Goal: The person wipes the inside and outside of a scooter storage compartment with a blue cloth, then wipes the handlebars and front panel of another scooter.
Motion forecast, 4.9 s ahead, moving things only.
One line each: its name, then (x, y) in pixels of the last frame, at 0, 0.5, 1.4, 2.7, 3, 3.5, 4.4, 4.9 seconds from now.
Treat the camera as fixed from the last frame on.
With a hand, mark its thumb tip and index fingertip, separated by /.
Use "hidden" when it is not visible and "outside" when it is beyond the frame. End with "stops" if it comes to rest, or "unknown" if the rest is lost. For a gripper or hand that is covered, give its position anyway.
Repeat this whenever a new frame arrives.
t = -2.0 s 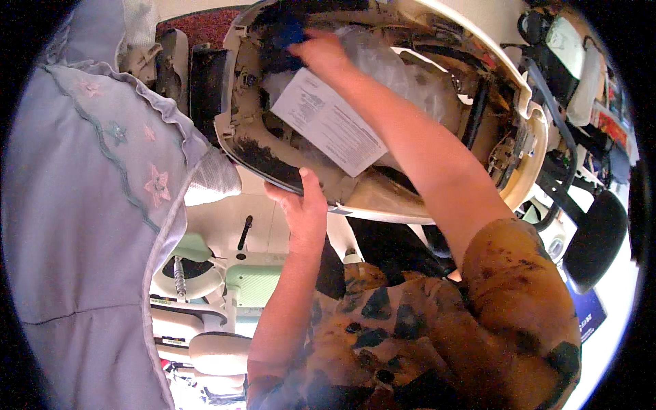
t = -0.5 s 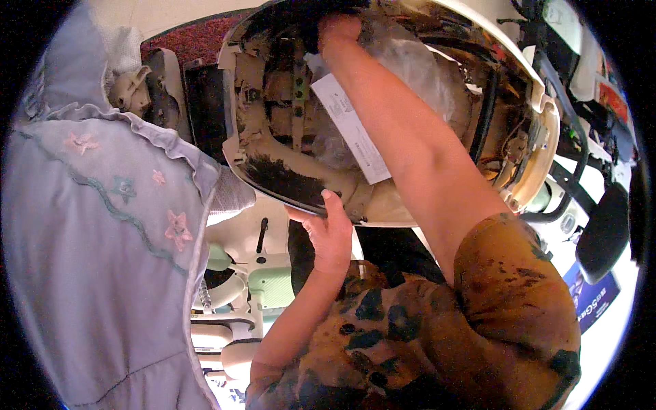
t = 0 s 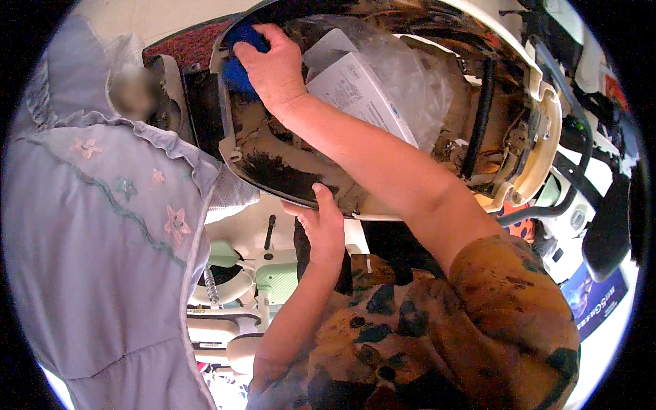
blue cleaning cloth: (242, 59) (214, 55) (246, 91) (270, 72) (281, 67) (264, 78) (261, 44) (271, 93)
right hand: (236, 49)/(246, 35) (214, 79)/(216, 59) (251, 92)/(253, 73) (278, 75)/(276, 64) (266, 69)/(268, 66) (255, 75)/(271, 62) (268, 51)/(271, 41) (270, 93)/(269, 80)

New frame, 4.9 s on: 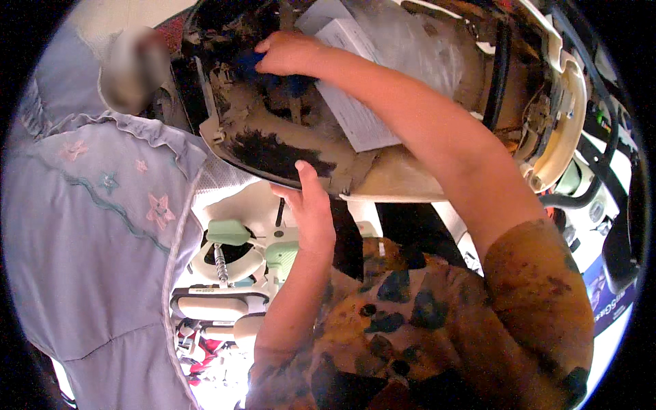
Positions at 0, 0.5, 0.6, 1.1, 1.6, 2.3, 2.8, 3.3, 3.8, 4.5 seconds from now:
blue cleaning cloth: (261, 70) (265, 100) (262, 101) (237, 98) (245, 55) (221, 64) (222, 73) (203, 119) (200, 124) (260, 91)
left hand: (297, 164)/(275, 179) (304, 164)/(279, 180) (304, 164)/(279, 179) (310, 165)/(276, 176) (307, 164)/(278, 181) (305, 164)/(276, 188) (299, 166)/(280, 176) (301, 163)/(276, 174) (308, 161)/(280, 165) (306, 164)/(279, 169)
right hand: (259, 69)/(259, 56) (280, 106)/(277, 97) (278, 99)/(277, 90) (255, 102)/(244, 91) (254, 55)/(246, 39) (241, 93)/(235, 87) (243, 103)/(235, 96) (232, 116)/(218, 112) (217, 125)/(210, 108) (266, 111)/(269, 104)

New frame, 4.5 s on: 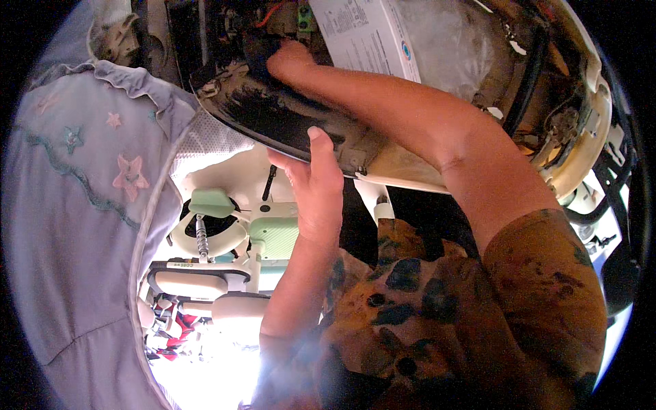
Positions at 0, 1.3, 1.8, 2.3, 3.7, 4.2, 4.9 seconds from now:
blue cleaning cloth: (260, 53) (285, 76) (264, 88) (243, 82) (344, 121) (333, 109) (353, 128)
left hand: (309, 133)/(275, 139) (307, 134)/(271, 143) (306, 137)/(272, 144) (312, 135)/(273, 143) (291, 146)/(279, 141) (304, 153)/(288, 136) (310, 165)/(281, 136)
right hand: (264, 76)/(269, 69) (295, 82)/(303, 70) (260, 102)/(263, 82) (242, 93)/(255, 80) (367, 131)/(354, 125) (353, 115)/(352, 110) (362, 135)/(357, 127)

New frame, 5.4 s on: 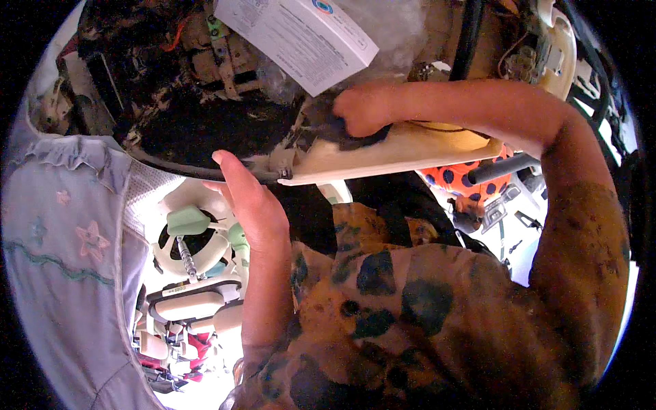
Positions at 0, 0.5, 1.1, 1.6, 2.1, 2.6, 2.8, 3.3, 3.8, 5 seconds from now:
blue cleaning cloth: (330, 121) (337, 122) (395, 129) (340, 125) (338, 135) (344, 120) (343, 135) (309, 101) (293, 99) (267, 137)
left hand: (249, 172)/(216, 148) (251, 176)/(219, 150) (239, 162)/(222, 146) (242, 157)/(223, 144) (244, 163)/(226, 145) (249, 162)/(224, 142) (247, 163)/(222, 143) (224, 158)/(220, 147) (249, 172)/(216, 149) (251, 173)/(219, 154)
right hand: (351, 132)/(353, 122) (350, 113)/(345, 106) (429, 142)/(431, 136) (359, 128)/(356, 123) (364, 131)/(356, 124) (357, 112)/(347, 101) (368, 128)/(354, 124) (325, 93)/(308, 86) (316, 93)/(299, 86) (309, 159)/(294, 133)

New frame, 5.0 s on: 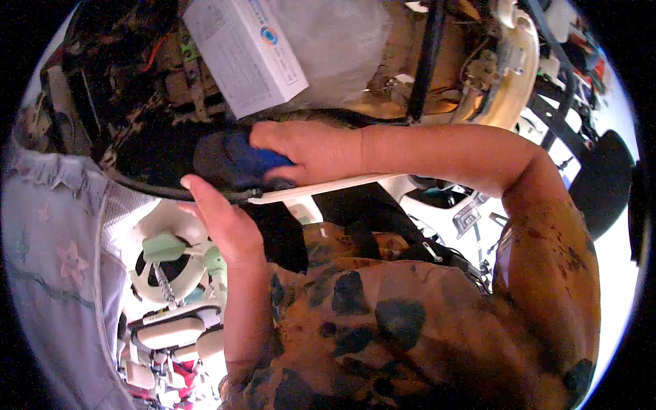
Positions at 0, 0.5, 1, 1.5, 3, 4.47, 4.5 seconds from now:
blue cleaning cloth: (238, 157) outside (375, 72) (386, 92) (317, 224) outside outside
left hand: (223, 193)/(192, 175) (193, 172)/(188, 176) (193, 164)/(176, 165) (186, 169)/(172, 173) (320, 263)/(327, 214) (236, 152)/(222, 125) (236, 153)/(222, 125)
right hand: (279, 178)/(264, 152) (427, 20)/(420, 4) (412, 98)/(405, 62) (414, 120)/(416, 88) (353, 233)/(353, 177) outside outside

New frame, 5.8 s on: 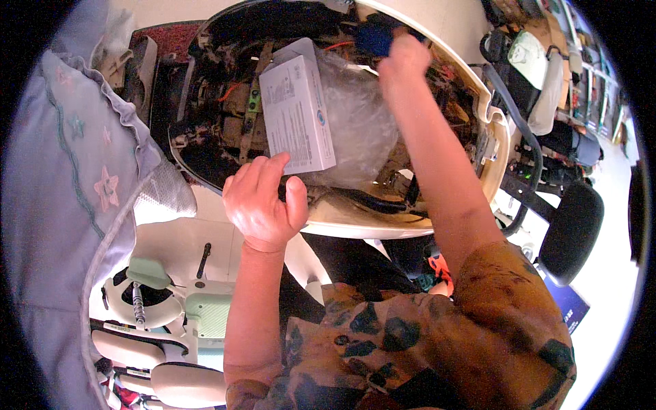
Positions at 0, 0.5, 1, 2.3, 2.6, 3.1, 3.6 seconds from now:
blue cleaning cloth: (373, 40) (347, 35) (321, 35) (306, 42) (286, 31) (285, 26) (252, 44)
left hand: (289, 173)/(287, 157) (296, 172)/(285, 159) (295, 173)/(287, 159) (298, 172)/(284, 159) stops
right hand: (390, 29)/(395, 23) (350, 29)/(356, 25) (360, 23)/(349, 19) (316, 20)/(322, 11) (304, 20)/(312, 10) (277, 33)/(280, 25) (255, 32)/(260, 20)

